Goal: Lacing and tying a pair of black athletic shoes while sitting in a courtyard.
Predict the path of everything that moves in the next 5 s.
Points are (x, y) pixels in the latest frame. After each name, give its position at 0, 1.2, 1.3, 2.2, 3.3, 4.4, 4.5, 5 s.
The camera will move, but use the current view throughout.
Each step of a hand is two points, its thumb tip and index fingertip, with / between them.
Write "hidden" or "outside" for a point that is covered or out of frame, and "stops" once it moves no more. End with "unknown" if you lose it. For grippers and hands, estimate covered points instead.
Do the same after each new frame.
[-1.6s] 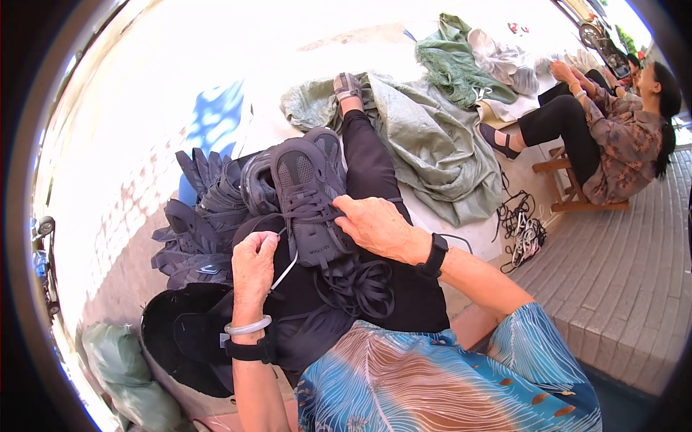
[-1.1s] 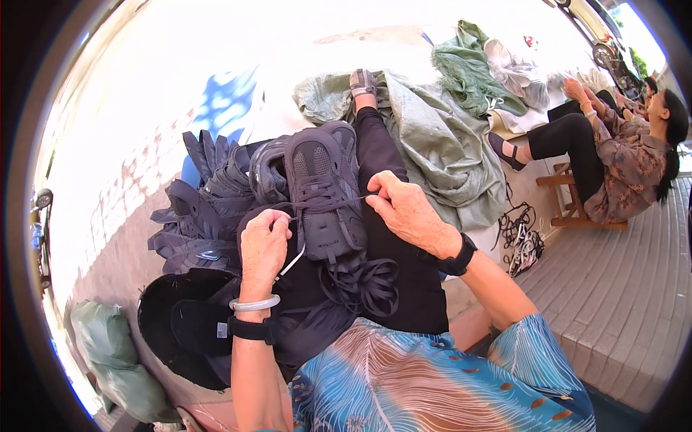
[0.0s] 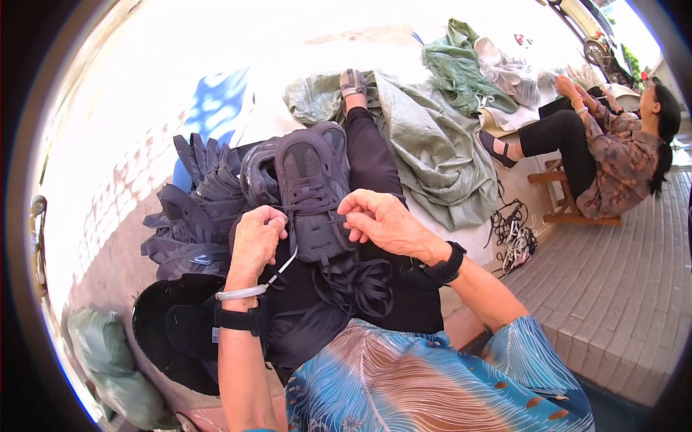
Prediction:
black flat shoelace: (313, 210) (311, 207) (312, 207) (310, 205) (314, 203) (356, 297) (368, 304) (332, 277)
left hand: (281, 218)/(285, 223) (288, 226)/(277, 217) (290, 227)/(277, 217) (288, 227)/(290, 217) (311, 233)/(309, 231) (382, 389)/(383, 381) (327, 298)/(348, 303) (329, 306)/(339, 325)
right hand: (353, 218)/(347, 219) (342, 212)/(341, 209) (340, 211)/(340, 208) (333, 203)/(337, 201) (345, 228)/(337, 206) (418, 350)/(416, 351) outside (389, 292)/(383, 302)

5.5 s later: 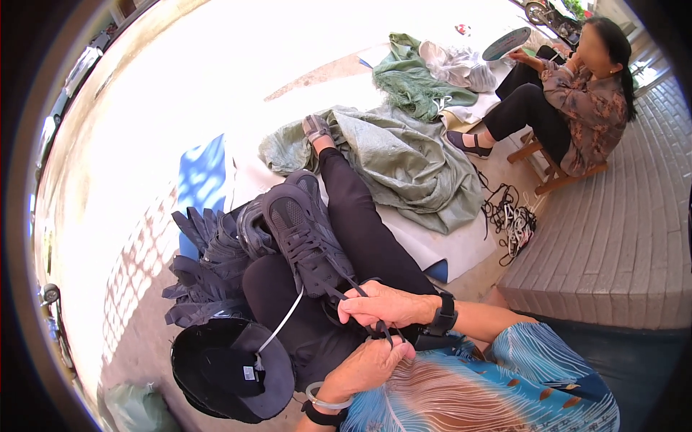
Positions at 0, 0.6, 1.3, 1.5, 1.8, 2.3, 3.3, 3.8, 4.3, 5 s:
black flat shoelace: (348, 286) (316, 272) (306, 276) (305, 279) (309, 274) (315, 264) (324, 277) (340, 256) (332, 247) (314, 251)
left hand: (403, 345)/(406, 354) (314, 272)/(324, 278) (318, 286)/(325, 297) (320, 290)/(328, 300) (318, 284)/(328, 294) (300, 283)/(306, 296) (255, 317)/(275, 320) unknown
right hand: (344, 307)/(347, 322) (343, 319)/(355, 312) (338, 268)/(319, 249) (336, 266)/(321, 245) (337, 266)/(329, 252) (337, 258)/(332, 244) (352, 233)/(346, 242) (558, 90)/(544, 86) (476, 136)/(464, 138) (348, 266)/(350, 267)

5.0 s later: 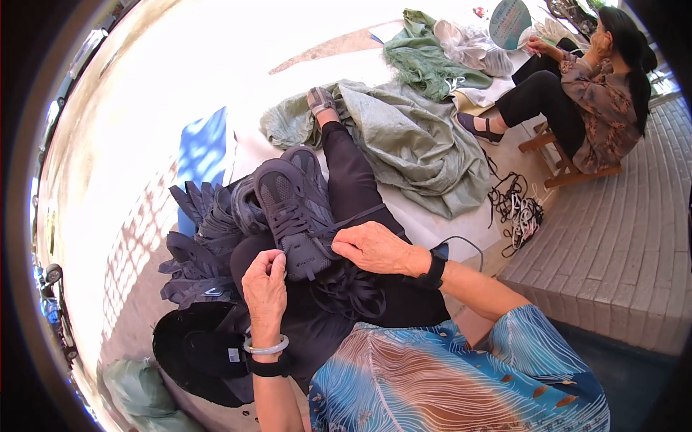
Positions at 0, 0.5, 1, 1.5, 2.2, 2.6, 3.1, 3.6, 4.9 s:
black flat shoelace: (305, 232) (301, 232) (301, 226) (294, 228) (290, 228) (290, 231) (291, 230) (293, 231) (322, 272)
left hand: (280, 256)/(280, 257) (281, 251)/(278, 252) (287, 245)/(286, 246) (287, 245)/(285, 244) (288, 245)/(280, 244) (308, 264)/(318, 269) (296, 265)/(308, 254) (298, 260)/(310, 252) (307, 245)/(331, 248)
right hand: (339, 249)/(342, 250) (334, 236)/(333, 234) (335, 227)/(325, 216) (314, 243)/(313, 234) (311, 244)/(314, 238) (312, 242)/(315, 237) (314, 245)/(316, 240) (316, 243)/(319, 238) (498, 381)/(491, 382)

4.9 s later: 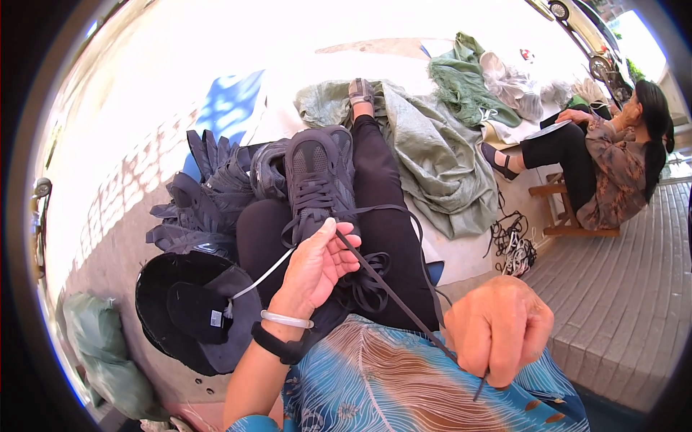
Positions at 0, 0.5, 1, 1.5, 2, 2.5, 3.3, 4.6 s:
black flat shoelace: (351, 248) (343, 221) (324, 206) (318, 205) (318, 207) (318, 208) (310, 198) (311, 220)
left hand: (328, 221)/(351, 231) (425, 285)/(427, 300) (308, 251)/(317, 253) (305, 232)/(318, 227) (306, 229)/(320, 224) (304, 225)/(319, 222) (319, 236)/(322, 224) (121, 334)/(131, 328)
right hand: (512, 380)/(504, 380) (376, 239)/(379, 237) (345, 212)/(340, 203) (333, 216)/(334, 212) (336, 214)/(340, 215) (334, 216)/(335, 211) (317, 221)/(317, 213) (356, 236)/(361, 217)

